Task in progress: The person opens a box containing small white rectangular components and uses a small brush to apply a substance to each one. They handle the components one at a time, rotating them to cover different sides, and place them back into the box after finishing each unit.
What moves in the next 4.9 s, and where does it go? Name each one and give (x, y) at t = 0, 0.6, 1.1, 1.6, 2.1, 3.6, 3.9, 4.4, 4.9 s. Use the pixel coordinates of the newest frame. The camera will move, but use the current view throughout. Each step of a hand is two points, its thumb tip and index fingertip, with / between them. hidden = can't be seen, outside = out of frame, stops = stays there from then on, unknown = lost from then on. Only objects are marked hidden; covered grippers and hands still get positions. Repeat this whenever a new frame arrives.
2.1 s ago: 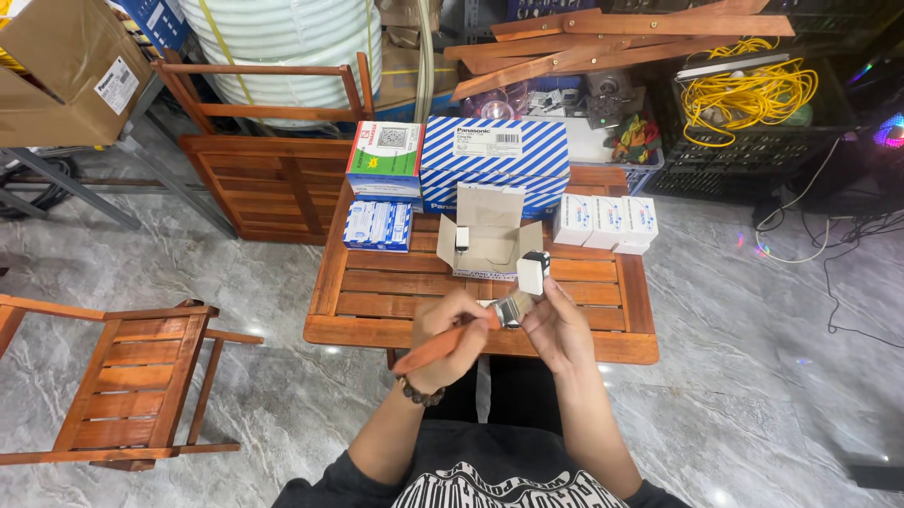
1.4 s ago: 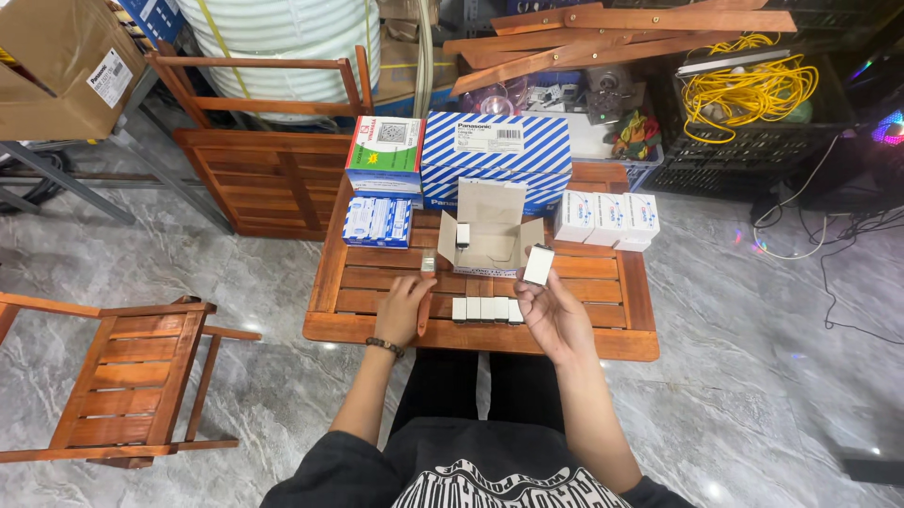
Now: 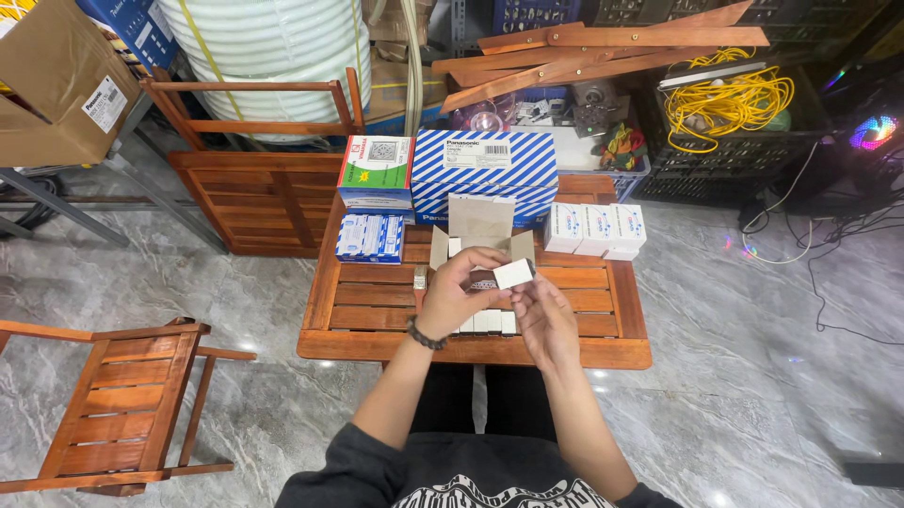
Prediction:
white and black rectangular component: (514, 274) (515, 288) (509, 290) (513, 292) (514, 292) (518, 301) (503, 279) (482, 251) (465, 249)
left hand: (507, 293)/(497, 264) (523, 302)/(499, 296) (518, 310)/(510, 262) (520, 309)/(513, 263) (522, 310)/(515, 264) (521, 315)/(518, 275) (508, 296)/(498, 254) (470, 282)/(443, 242) (434, 271)/(420, 249)
right hand: (542, 284)/(523, 271) (522, 288)/(508, 286) (548, 306)/(524, 261) (532, 296)/(521, 264) (500, 309)/(517, 270) (530, 286)/(519, 279) (495, 303)/(511, 262) (472, 263)/(489, 248) (455, 260)/(468, 250)

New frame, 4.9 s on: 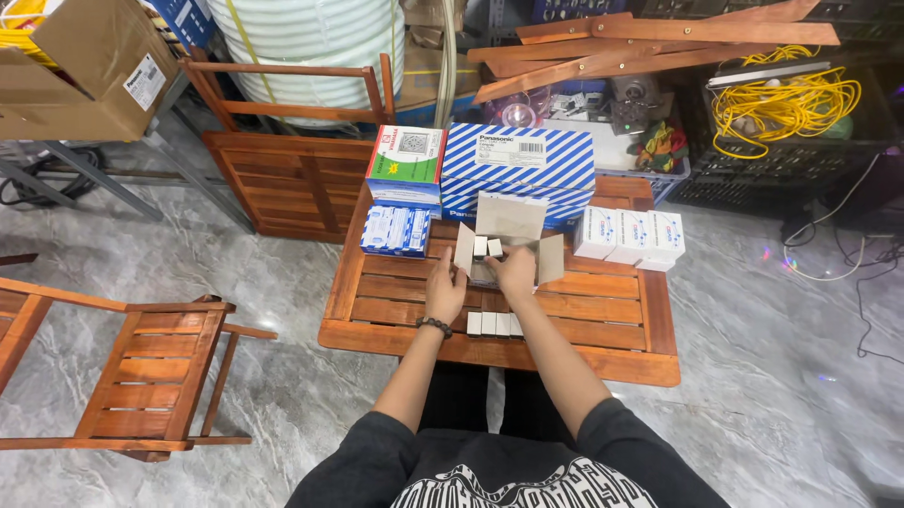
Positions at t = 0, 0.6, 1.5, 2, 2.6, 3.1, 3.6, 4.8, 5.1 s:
small brush with orange handle: (449, 316) (449, 316) (449, 316) (449, 316) (445, 308) (436, 311) (417, 313) (575, 420) (561, 409)
white and black rectangular component: (516, 326) (516, 326) (516, 326) (516, 326) (516, 326) (558, 327) (545, 271) (538, 282) (549, 289)
left hand: (462, 270)/(448, 247) (461, 264)/(460, 259) (461, 265)/(462, 265) (447, 275)/(442, 267) (451, 322)/(437, 303) (432, 312)/(437, 299) (425, 305)/(423, 290) (528, 335)/(517, 349) (504, 316)/(507, 325)
right hand: (483, 259)/(496, 250) (491, 252)/(498, 247) (489, 249)/(503, 245) (498, 253)/(516, 245) (530, 361)/(538, 316) (547, 346)/(559, 310) (533, 292)/(557, 244) (530, 301)/(549, 260) (535, 315)/(551, 264)

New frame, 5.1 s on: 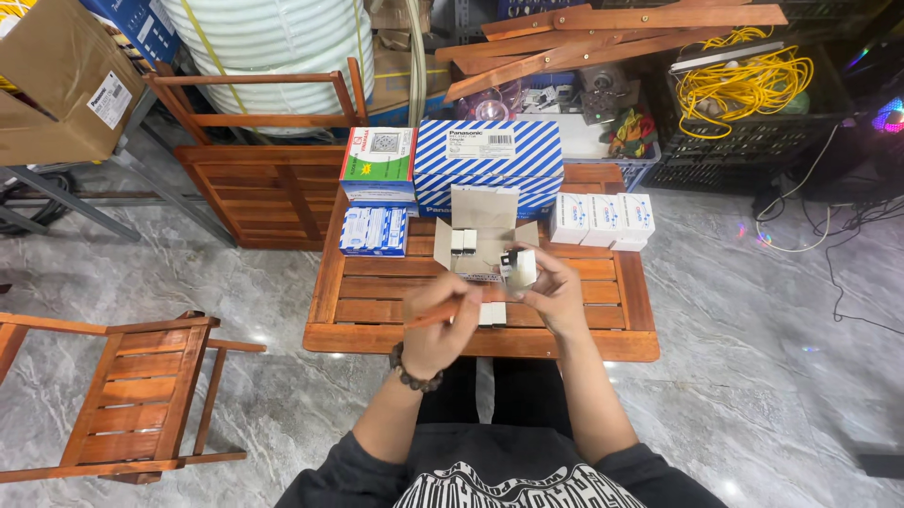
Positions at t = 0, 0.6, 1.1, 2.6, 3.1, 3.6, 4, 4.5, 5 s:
small brush with orange handle: (468, 301) (463, 314) (467, 308) (476, 304) (472, 316) (479, 321) (489, 316) (502, 326) (495, 319)
left hand: (473, 290)/(477, 299) (471, 296)/(468, 319) (463, 295)/(472, 299) (478, 297)/(488, 299) (486, 305)/(477, 319) (487, 309)/(482, 327) (500, 315)/(496, 319) (502, 336)/(512, 311) (496, 328)/(505, 305)
right hand: (509, 293)/(520, 244) (510, 296)/(521, 244) (513, 296)/(521, 240) (561, 271)/(524, 252) (561, 272)/(518, 262) (559, 269)/(518, 259) (553, 268)/(514, 256) (560, 262)/(526, 259) (556, 264)/(532, 257)

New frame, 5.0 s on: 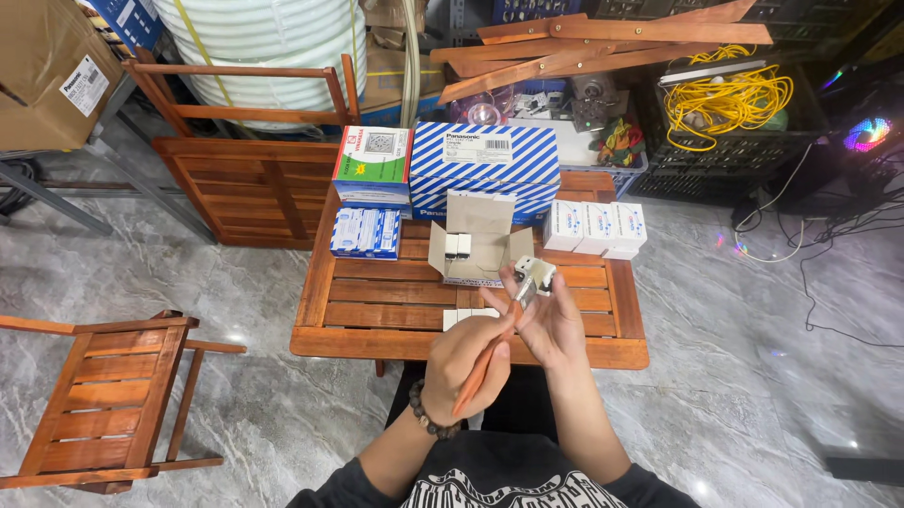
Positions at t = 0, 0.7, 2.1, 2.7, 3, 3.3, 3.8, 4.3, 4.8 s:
small brush with orange handle: (503, 333) (492, 346) (469, 323) (447, 304) (467, 318) (457, 313) (455, 295) (441, 299) (498, 347)
white and black rectangular component: (534, 272) (537, 268) (539, 264) (534, 273) (526, 276) (525, 284) (529, 293) (531, 299) (542, 281)
left hand: (502, 341)/(511, 317) (496, 344)/(508, 329) (483, 325)/(480, 311) (462, 288)/(458, 293) (481, 308)/(479, 304) (466, 301)/(464, 304) (463, 276)/(455, 298) (441, 274)/(437, 300) (508, 338)/(508, 343)
right hand: (558, 274)/(533, 266) (565, 270)/(526, 263) (561, 271)/(530, 259) (557, 276)/(534, 263) (546, 281)/(528, 261) (526, 292)/(524, 269) (530, 301)/(528, 272) (538, 307)/(528, 280) (552, 292)/(533, 277)

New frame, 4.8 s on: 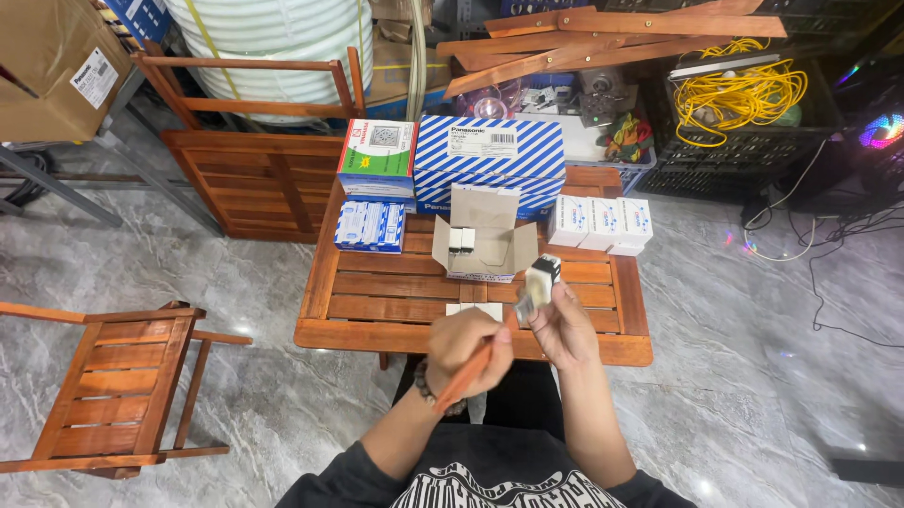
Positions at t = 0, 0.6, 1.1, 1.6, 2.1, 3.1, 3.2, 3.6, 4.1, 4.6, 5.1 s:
small brush with orange handle: (497, 341) (502, 334) (488, 326) (473, 334) (460, 313) (470, 324) (466, 332) (463, 319) (477, 320) (466, 316) (468, 319)
white and black rectangular component: (544, 277) (532, 273) (533, 272) (525, 281) (528, 280) (531, 288) (530, 286) (530, 287) (538, 282) stops
left hand: (508, 333)/(508, 337) (514, 319)/(505, 335) (496, 313)/(495, 326) (488, 315)/(485, 334) (463, 300)/(468, 313) (487, 300)/(474, 334) (479, 309)/(475, 337) (473, 296)/(471, 322) (482, 313)/(492, 312) (477, 300)/(484, 304) (475, 302)/(491, 312)
right hand: (553, 287)/(535, 272) (539, 281)/(531, 271) (547, 274)/(518, 262) (541, 287)/(520, 279) (542, 289)/(526, 271) (545, 291)/(524, 278) (545, 291)/(526, 281) (545, 290)/(526, 278) (549, 293)/(536, 256) (548, 286)/(535, 266) (549, 291)/(536, 276)

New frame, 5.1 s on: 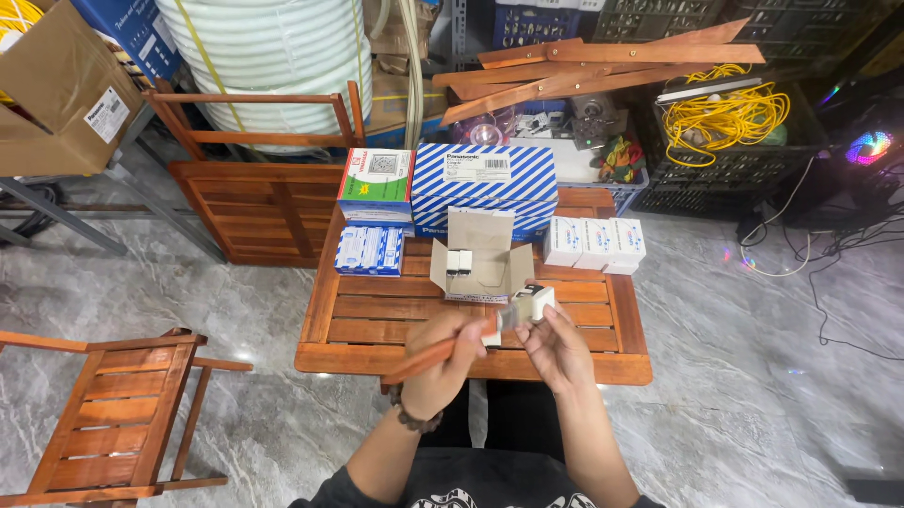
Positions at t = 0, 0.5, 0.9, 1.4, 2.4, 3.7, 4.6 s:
small brush with orange handle: (466, 340) (466, 346) (490, 357) (498, 347) (489, 320) (412, 311) (412, 333)
white and black rectangular component: (534, 302) (541, 294) (541, 296) (538, 297) (532, 308) (540, 314) (518, 317)
left hand: (473, 323)/(488, 332) (483, 339)/(486, 320) (505, 338)/(499, 369) (506, 341)/(509, 348) (522, 327)/(506, 314) (400, 300)/(409, 310) (503, 346)/(496, 284)
right hand: (547, 311)/(534, 296) (552, 299)/(539, 297) (548, 297)/(526, 289) (552, 297)/(524, 292) (547, 306)/(525, 296) (552, 310)/(541, 295) (533, 312)/(515, 292)

